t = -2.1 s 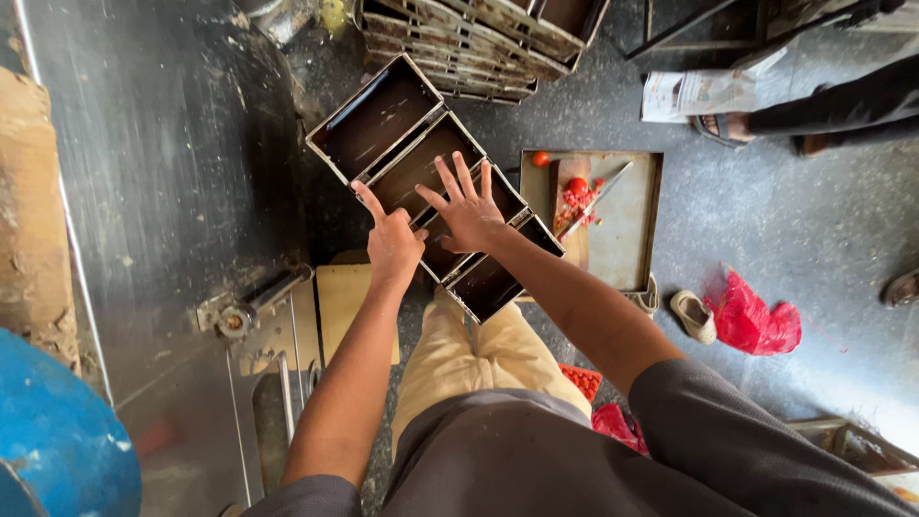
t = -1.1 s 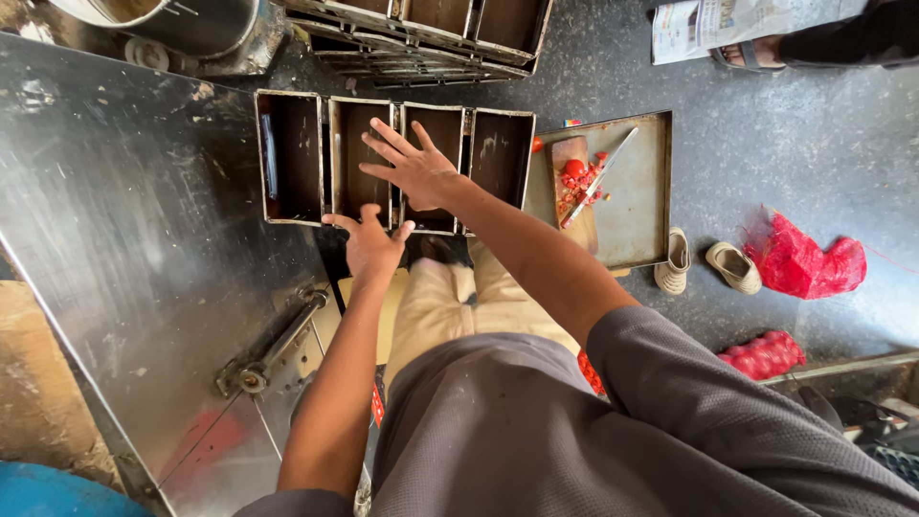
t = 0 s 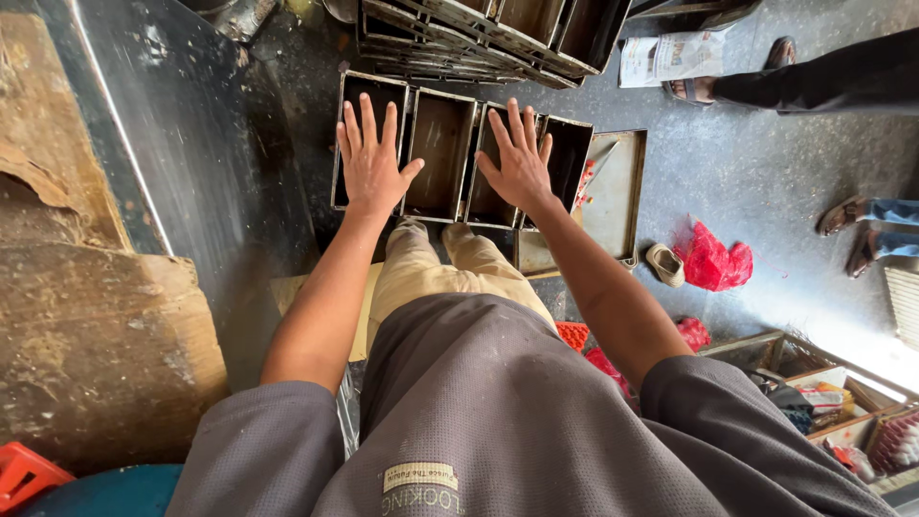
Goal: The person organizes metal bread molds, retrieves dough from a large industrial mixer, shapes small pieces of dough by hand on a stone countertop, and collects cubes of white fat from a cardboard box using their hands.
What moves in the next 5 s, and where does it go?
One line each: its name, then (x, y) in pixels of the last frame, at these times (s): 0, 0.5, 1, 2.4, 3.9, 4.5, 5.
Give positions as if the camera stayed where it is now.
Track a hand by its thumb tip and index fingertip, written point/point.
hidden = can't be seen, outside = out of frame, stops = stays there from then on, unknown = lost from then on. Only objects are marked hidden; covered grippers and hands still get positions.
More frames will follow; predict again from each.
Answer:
four-compartment metal bread mold: (462, 158) (463, 159) (464, 150) (468, 68) outside outside outside
four-compartment metal bread mold: (517, 20) (517, 20) (517, 20) outside outside outside outside
stack of metal bread molds: (459, 55) (459, 55) (459, 55) (459, 51) outside outside outside
left hand: (420, 163)/(390, 102) (414, 162)/(374, 96) (410, 158)/(364, 95) (374, 57)/(334, 19) outside outside outside
right hand: (477, 158)/(494, 110) (477, 156)/(485, 128) (477, 145)/(482, 136) (469, 42)/outside outside outside outside

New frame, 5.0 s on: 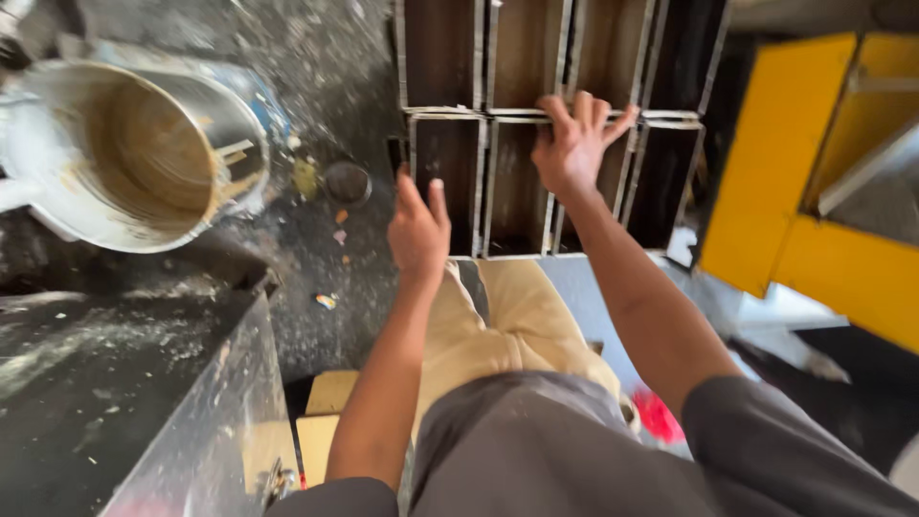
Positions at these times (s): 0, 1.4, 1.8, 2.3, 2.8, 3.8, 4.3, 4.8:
four-compartment metal bread mold: (549, 187) outside outside outside outside outside hidden hidden
four-compartment metal bread mold: (560, 50) outside outside outside outside outside hidden hidden
stack of metal bread molds: (546, 126) outside outside outside outside outside hidden hidden
left hand: (435, 181)/(402, 162) outside outside outside outside outside unknown
right hand: (552, 138)/(545, 109) outside outside outside outside outside unknown

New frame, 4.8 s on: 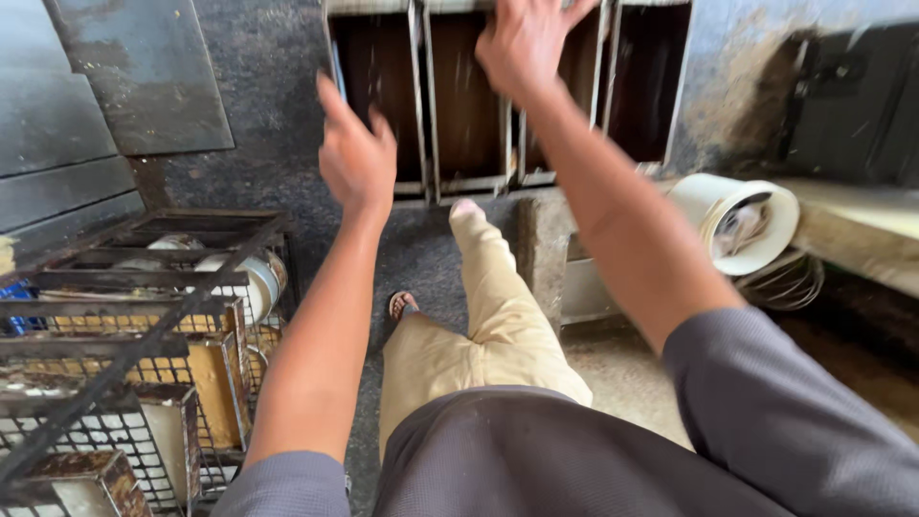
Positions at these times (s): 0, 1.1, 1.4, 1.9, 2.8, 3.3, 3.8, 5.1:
four-compartment metal bread mold: (505, 93) (523, 94) (515, 112) (512, 105) outside outside outside outside
stack of metal bread molds: (503, 72) (509, 30) (505, 46) (509, 25) outside outside outside outside
left hand: (372, 110)/(313, 73) (463, 45)/outside (440, 74)/(438, 13) (443, 67)/outside outside outside outside outside
right hand: (503, 25)/outside (546, 25)/outside (561, 37)/(568, 11) (563, 17)/outside outside outside outside outside

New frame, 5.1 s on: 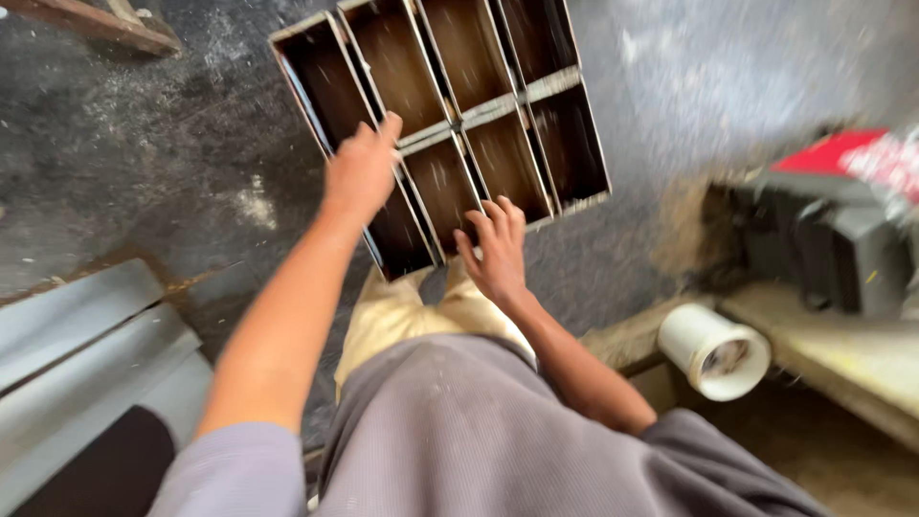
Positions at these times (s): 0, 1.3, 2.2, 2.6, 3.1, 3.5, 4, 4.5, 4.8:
four-compartment metal bread mold: (481, 184) (586, 332) (478, 399) (486, 435) (492, 463) (508, 325) (462, 209) (448, 223) (448, 223)
four-compartment metal bread mold: (431, 65) (526, 68) (478, 282) (507, 304) (582, 227) (439, 98) (420, 95) (411, 103) (411, 103)
left hand: (393, 158)/(390, 121) (575, 41)/(560, 50) (480, 253)/(483, 257) (538, 310)/(530, 307) (633, 298)/(619, 298) (378, 198)/(372, 204) (312, 199)/(326, 192) (218, 150)/(217, 121) (94, 137)/(79, 101)
right hand: (461, 235)/(471, 215) (636, 452)/(629, 451) (428, 419)/(437, 408) (471, 454)/(463, 439) (477, 466)/(489, 472) (391, 353)/(409, 376) (360, 267)/(377, 273) (318, 236)/(344, 239) (292, 125)/(322, 123)

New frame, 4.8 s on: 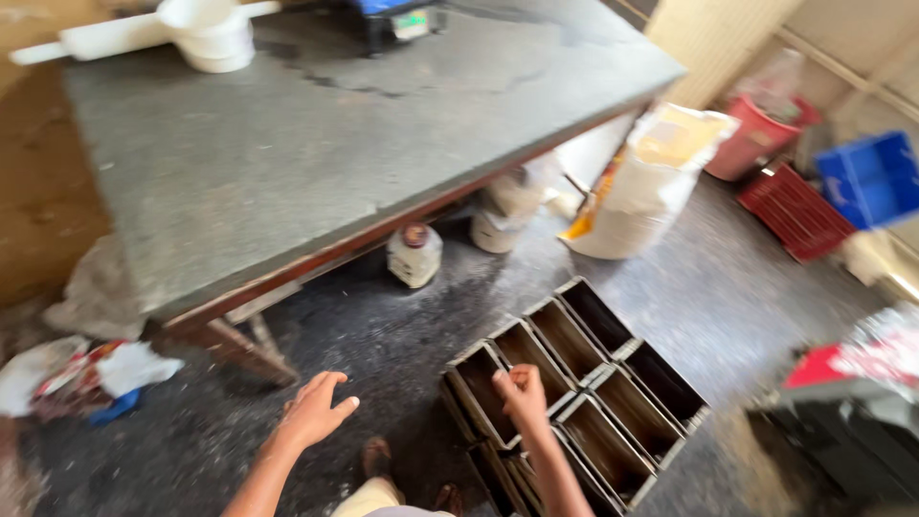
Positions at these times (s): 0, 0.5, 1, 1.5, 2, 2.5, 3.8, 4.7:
left hand: (350, 406)/(338, 383) (202, 388)/(176, 377) (34, 436)/(3, 448) outside outside outside unknown
right hand: (497, 372)/(509, 371) (320, 317)/(336, 311) (138, 306)/(150, 312) outside outside outside outside outside

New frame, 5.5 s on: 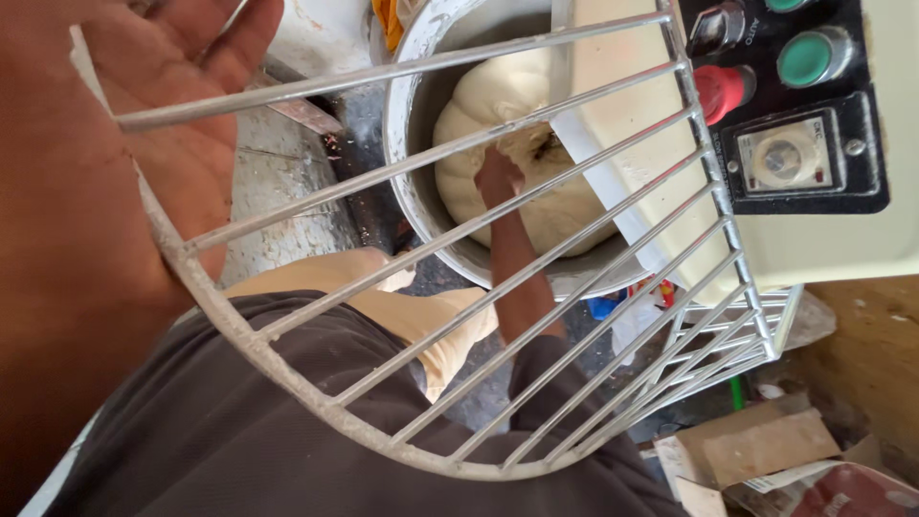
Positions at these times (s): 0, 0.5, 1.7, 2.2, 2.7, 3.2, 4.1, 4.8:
wire mixer bowl guard: (438, 244) (445, 211) (492, 166) stops
small piece of dough: (491, 203) (504, 224) (615, 400) (741, 458) outside outside outside outside
left hand: (184, 15)/outside outside (797, 178)/outside outside (738, 502)/(768, 437) outside outside/(641, 490) (511, 299)/(816, 389)
right hand: (486, 163)/(489, 151) (495, 233)/(502, 212) (617, 414)/(612, 395) (779, 502)/(726, 430) outside outside outside outside

